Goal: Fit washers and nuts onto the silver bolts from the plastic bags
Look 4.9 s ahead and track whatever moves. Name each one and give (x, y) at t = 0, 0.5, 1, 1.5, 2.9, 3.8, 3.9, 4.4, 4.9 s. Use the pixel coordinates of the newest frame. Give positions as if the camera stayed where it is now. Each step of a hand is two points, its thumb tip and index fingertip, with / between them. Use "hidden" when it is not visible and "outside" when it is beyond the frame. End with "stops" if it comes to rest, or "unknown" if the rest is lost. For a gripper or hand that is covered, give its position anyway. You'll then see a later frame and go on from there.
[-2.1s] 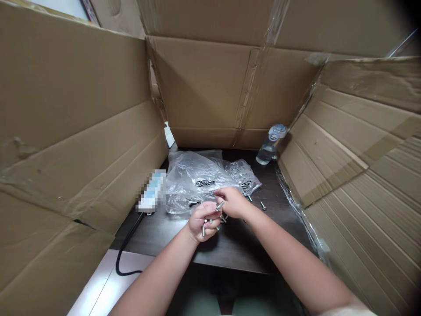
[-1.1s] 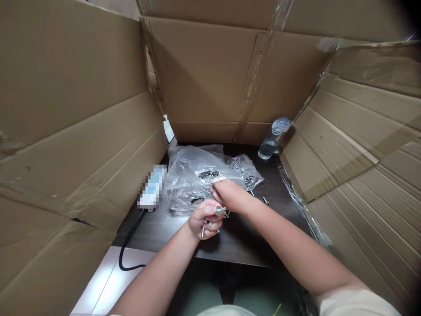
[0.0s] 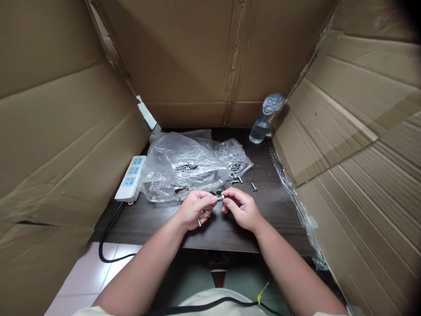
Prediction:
silver bolt: (219, 198) (220, 200) (220, 198) (223, 195) (229, 181) stops
handful of silver bolts: (201, 219) (201, 221) (203, 219) (207, 218) hidden hidden hidden hidden (212, 190)
small silver nut: (223, 197) (224, 199) (224, 197) (227, 194) (233, 181) stops
left hand: (218, 198)/(213, 205) (218, 199)/(216, 204) (219, 198)/(217, 205) (222, 197)/(220, 204) (228, 185)/(227, 193) (226, 185)/(229, 189) (225, 187)/(229, 188) (227, 184)/(229, 188) (227, 184)/(228, 190)
right hand: (225, 200)/(222, 198) (226, 201)/(223, 200) (227, 198)/(223, 199) (229, 198)/(224, 198) (235, 181)/(232, 180) (233, 180)/(229, 179) (232, 179)/(229, 181) (238, 171)/(231, 183) (233, 177)/(232, 190)

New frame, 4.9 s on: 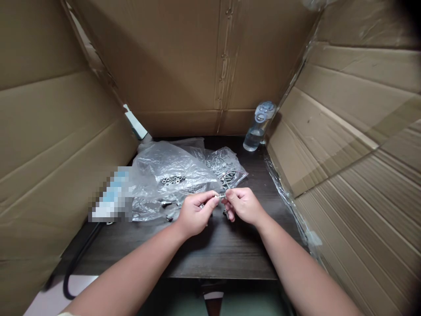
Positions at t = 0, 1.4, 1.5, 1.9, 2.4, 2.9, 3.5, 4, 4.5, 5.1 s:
handful of silver bolts: (203, 207) (205, 219) (204, 220) (205, 221) (207, 220) (204, 209) (205, 215) (206, 220) stops
right hand: (226, 191)/(225, 205) (225, 193)/(226, 205) (225, 196)/(223, 195) (222, 195)/(221, 200) (223, 195)/(224, 202) (222, 198)/(224, 203) (224, 193)/(226, 203) (225, 193)/(224, 199) (224, 196)/(224, 194) (221, 202)/(222, 194)

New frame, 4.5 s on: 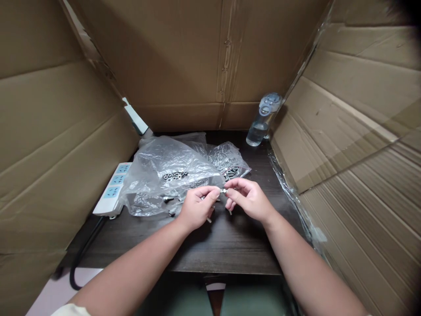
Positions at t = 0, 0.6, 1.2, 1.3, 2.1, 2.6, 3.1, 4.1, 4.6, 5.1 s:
left hand: (219, 191)/(222, 195) (219, 191)/(222, 196) (220, 191)/(223, 198) (221, 192)/(223, 198) (223, 195)/(224, 199) (221, 191)/(221, 199) (222, 191)/(221, 200) (222, 192)/(220, 200) (222, 194)/(222, 204) (222, 194)/(221, 204)
right hand: (227, 192)/(226, 190) (224, 198)/(225, 189) (223, 196)/(224, 193) (223, 195)/(224, 195) (226, 191)/(230, 201) (226, 195)/(227, 193) (225, 196)/(225, 193) (226, 190)/(229, 200) stops

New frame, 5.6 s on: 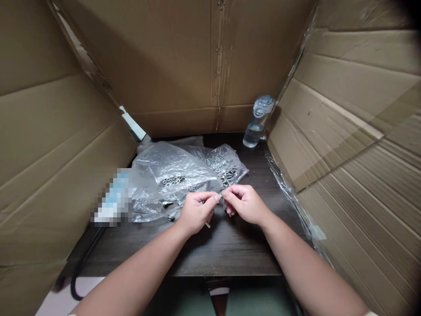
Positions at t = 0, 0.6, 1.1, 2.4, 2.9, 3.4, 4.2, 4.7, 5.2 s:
silver bolt: (220, 196) (221, 196) (221, 197) (222, 202) (223, 204) (223, 203) (222, 204) (222, 202) (218, 217)
handful of silver bolts: (207, 224) (207, 224) (206, 224) (204, 221) hidden hidden hidden hidden (194, 213)
small silver nut: (222, 196) (221, 196) (222, 197) (222, 202) (223, 204) (224, 203) (223, 205) (223, 202) (218, 216)
left hand: (219, 196)/(220, 206) (220, 197)/(221, 206) (219, 197)/(221, 205) (222, 203)/(223, 211) (222, 209)/(221, 217) (222, 204)/(221, 215) (222, 207)/(220, 218) (222, 204)/(221, 213) (205, 183)/(203, 195)
right hand: (222, 194)/(225, 203) (222, 197)/(223, 200) (224, 200)/(224, 197) (224, 200)/(225, 206) (219, 196)/(229, 210) (221, 191)/(224, 202) (222, 203)/(224, 204) (223, 199)/(222, 202) (220, 213)/(219, 217)

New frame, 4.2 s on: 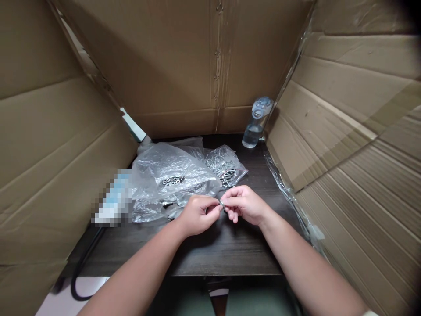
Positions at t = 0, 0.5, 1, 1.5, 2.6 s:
silver bolt: (222, 205) (221, 202) (218, 217) (215, 215) hidden
handful of silver bolts: hidden hidden (193, 213) (194, 211) (204, 215)
small silver nut: (222, 205) (222, 202) (218, 216) (215, 214) hidden
left hand: (221, 207)/(219, 218) (221, 204)/(220, 213) (204, 183)/(202, 195) (201, 183)/(203, 191) (209, 189)/(211, 199)
right hand: (221, 203)/(223, 204) (222, 199)/(222, 202) (219, 213)/(219, 217) (222, 213)/(220, 218) (208, 226)/(202, 225)

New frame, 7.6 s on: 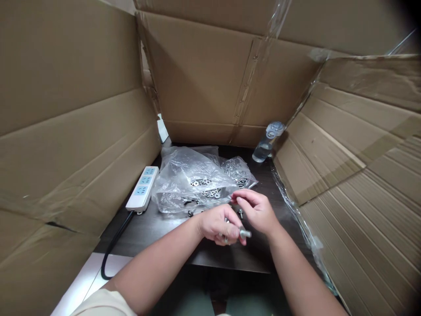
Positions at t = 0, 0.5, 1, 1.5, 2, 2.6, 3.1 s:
handful of silver bolts: (227, 237) (223, 232) (221, 228) (229, 213) (229, 213) (228, 213) hidden
silver bolt: (245, 233) (241, 249) (238, 242) (242, 201) (241, 198) stops
silver washer: (242, 233) (238, 247) (235, 241) (241, 202) (239, 199) stops
left hand: (240, 233)/(245, 242) (234, 248)/(241, 256) (228, 242)/(237, 248) (244, 203)/(241, 210) (242, 200)/(237, 209) stops

